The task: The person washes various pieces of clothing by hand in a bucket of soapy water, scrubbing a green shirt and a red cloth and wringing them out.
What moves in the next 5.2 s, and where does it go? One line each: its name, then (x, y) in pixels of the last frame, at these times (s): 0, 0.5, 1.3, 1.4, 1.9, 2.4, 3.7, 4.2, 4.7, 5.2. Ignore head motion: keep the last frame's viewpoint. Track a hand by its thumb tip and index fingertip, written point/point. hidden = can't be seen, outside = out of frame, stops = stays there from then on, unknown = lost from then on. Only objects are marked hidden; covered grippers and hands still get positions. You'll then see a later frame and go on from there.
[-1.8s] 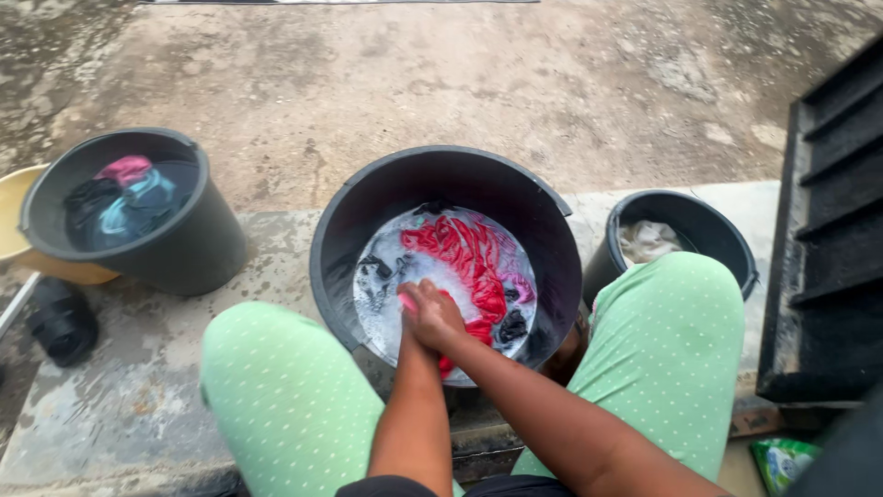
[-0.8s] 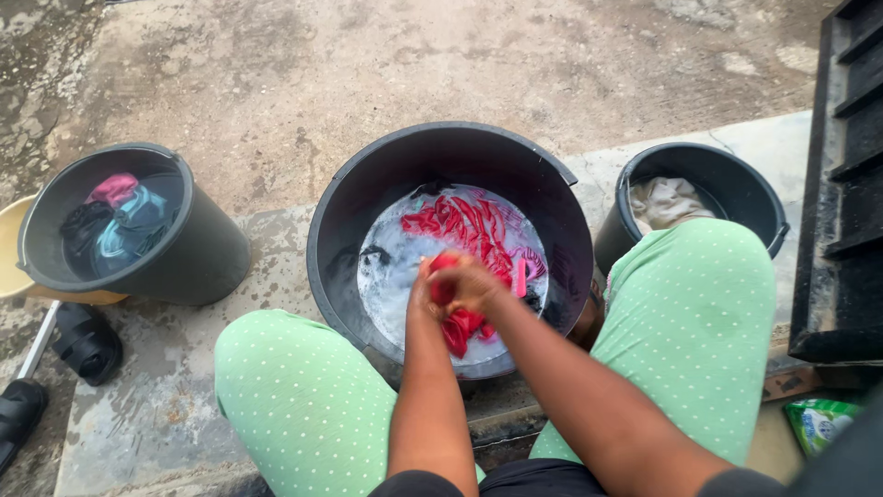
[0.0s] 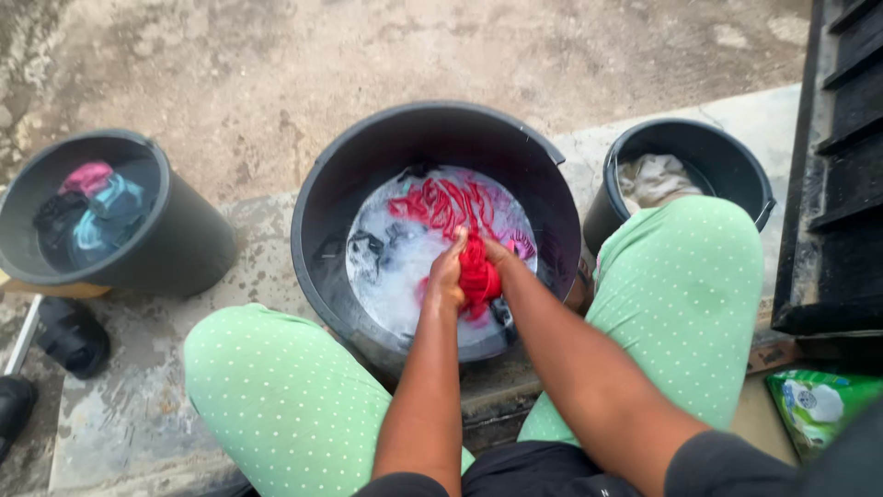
red cloth: (476, 273) (460, 293) (471, 283) (461, 286) (460, 271) (460, 292) (471, 266) (440, 313) (461, 321) (470, 301)
left hand: (454, 238)/(468, 241) (440, 246)/(450, 248) (441, 234)/(458, 241) (436, 239)/(452, 243) (413, 216)/(422, 227) (422, 262)/(419, 262) (447, 231)/(451, 224) (457, 274)/(459, 281) (432, 279)/(452, 280) (452, 262)/(466, 265)
right hand: (462, 239)/(458, 241) (447, 254)/(448, 257) (449, 240)/(446, 246) (442, 256)/(436, 260) (500, 236)/(499, 237) (505, 273)/(515, 266) (466, 229)/(459, 231) (455, 267)/(457, 260) (438, 294)/(437, 275) (458, 274)/(450, 254)

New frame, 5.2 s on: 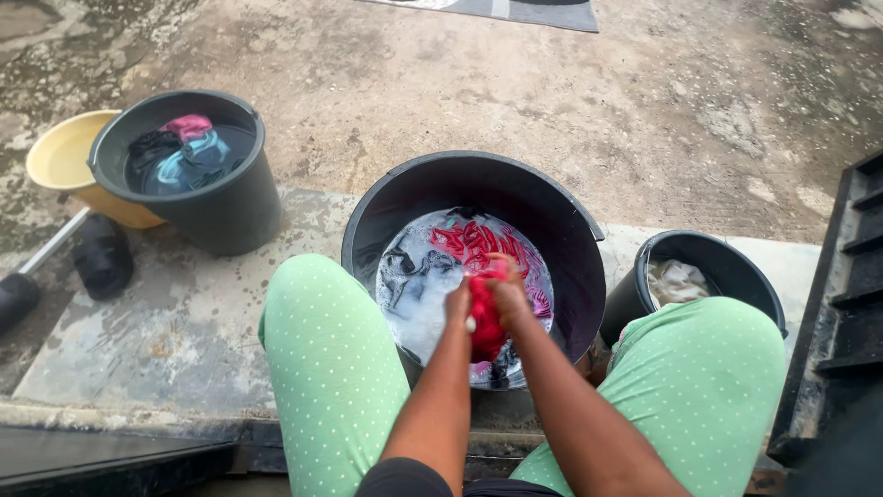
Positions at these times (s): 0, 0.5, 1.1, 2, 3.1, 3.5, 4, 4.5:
red cloth: (486, 312) (491, 310) (468, 303) (474, 282) (469, 263) (467, 275) (476, 305) (469, 303)
left hand: (475, 276)/(486, 282) (481, 264)/(488, 266) (459, 255)/(457, 263) (459, 256)/(477, 267) (444, 269)/(442, 272) (465, 265)/(470, 274) (468, 272)/(469, 278) (469, 252)/(478, 255)
right hand: (485, 281)/(481, 263) (494, 263)/(495, 252) (495, 257)/(501, 272) (461, 275)/(470, 267) (461, 296)/(463, 295) (473, 255)/(473, 264) (475, 271)/(468, 264) (463, 251)/(467, 244)

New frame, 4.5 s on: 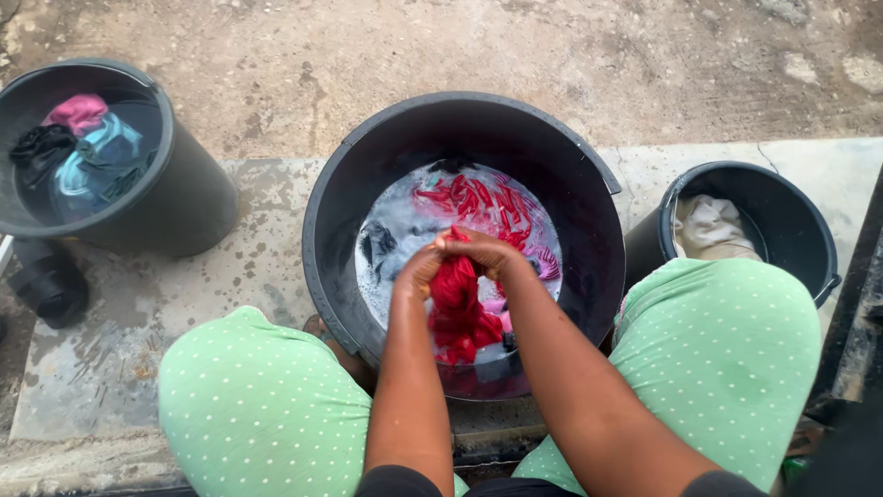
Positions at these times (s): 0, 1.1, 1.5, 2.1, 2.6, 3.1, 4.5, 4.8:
red cloth: (458, 297) (441, 288) (460, 260) (456, 260) (448, 267) (468, 229) (478, 247) (500, 252)
left hand: (452, 236)/(464, 235) (426, 239)/(433, 244) (448, 245)/(451, 246) (427, 236)/(425, 237) (468, 292)/(447, 262) (434, 257)/(434, 257) (475, 258)/(492, 240) (451, 268)/(512, 235)
right hand: (442, 241)/(449, 225) (422, 282)/(420, 267) (446, 237)/(453, 223) (471, 235)/(484, 235) (463, 257)/(466, 259) (518, 209)/(515, 207) (523, 220)/(481, 221) (523, 211)/(479, 199)

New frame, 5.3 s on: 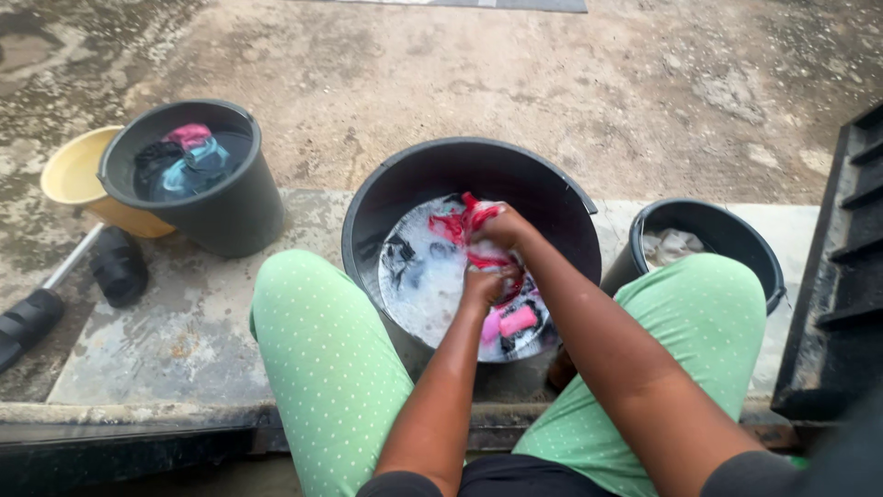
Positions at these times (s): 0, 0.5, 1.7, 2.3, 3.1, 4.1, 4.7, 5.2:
red cloth: (487, 248) (501, 269) (518, 243) (489, 248) (507, 204) (532, 158) (522, 175) (524, 170)
left hand: (521, 263)/(508, 254) (512, 262)/(512, 257) (524, 244)/(526, 230) (519, 258)/(494, 243) (526, 224)/(492, 202) (530, 182)/(508, 131) (508, 199)/(490, 136) (495, 174)/(484, 160)
right hand: (473, 236)/(472, 228) (472, 238)/(466, 234) (509, 210)/(505, 201) (475, 240)/(478, 221) (500, 174)/(510, 173) (537, 164)/(534, 145) (535, 186)/(536, 163) (568, 138)/(575, 128)

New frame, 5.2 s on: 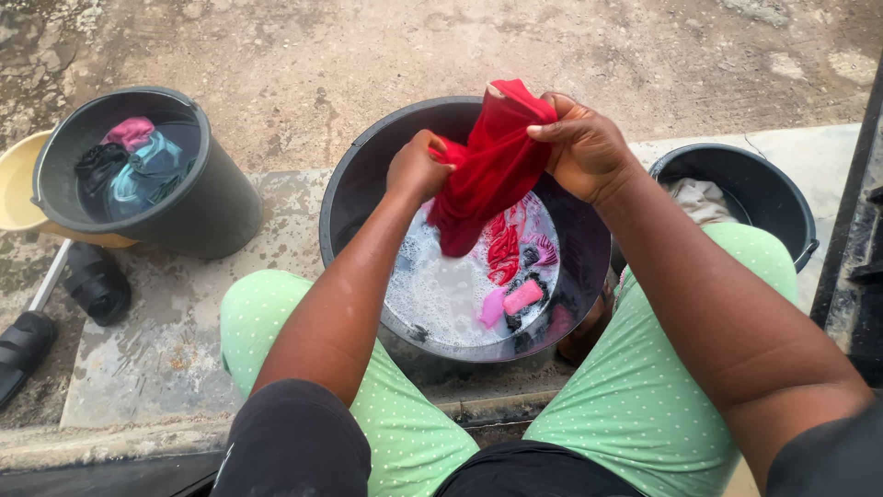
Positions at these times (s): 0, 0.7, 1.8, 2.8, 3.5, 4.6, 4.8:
red cloth: (490, 163) (452, 204) (472, 173) (465, 241) (472, 150) (484, 174) (489, 164)
left hand: (460, 164)/(446, 146) (453, 127)/(458, 140) (425, 129)/(437, 120) (448, 189)/(447, 165) (405, 210)/(402, 204) (486, 126)/(495, 112) (505, 145)/(517, 129)
right hand: (535, 128)/(543, 115) (494, 156)/(481, 153) (452, 153)/(440, 136) (437, 213)/(428, 211) (533, 54)/(519, 63) (464, 133)/(453, 133) (475, 136)/(455, 134)

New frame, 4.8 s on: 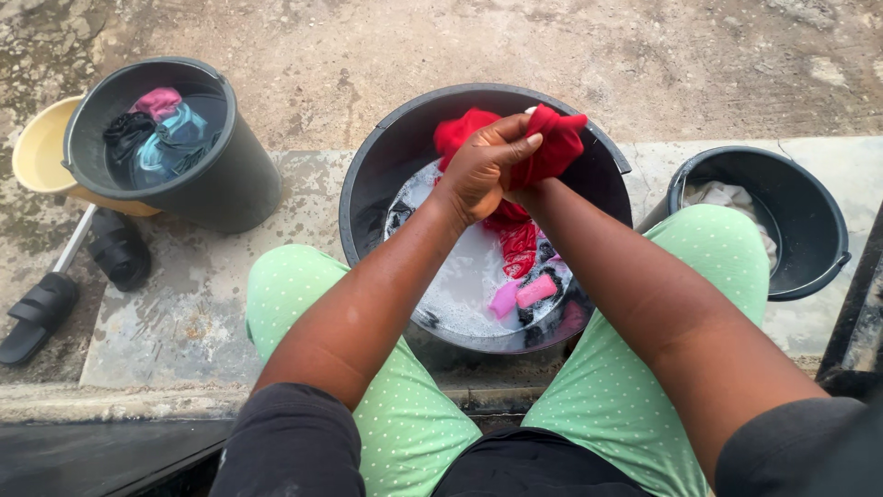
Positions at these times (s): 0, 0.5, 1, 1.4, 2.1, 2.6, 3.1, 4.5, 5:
red cloth: (513, 155) (486, 166) (484, 174) (473, 170) (524, 213) (477, 130) (460, 217) (475, 241) (482, 248)
left hand: (533, 135)/(546, 119) (474, 116)/(468, 107) (482, 103)/(486, 103) (476, 85)/(474, 75) (548, 159)/(560, 159) (394, 68)/(395, 89) (468, 270)/(466, 274) (464, 266)/(461, 265) (462, 237)/(469, 239)
right hand: (501, 126)/(480, 123) (476, 129)/(468, 128) (497, 179)/(483, 166) (515, 205)/(509, 200) (459, 153)/(446, 144) (570, 81)/(573, 67) (532, 291)/(521, 279) (469, 273)/(467, 257) (450, 267)/(450, 252)

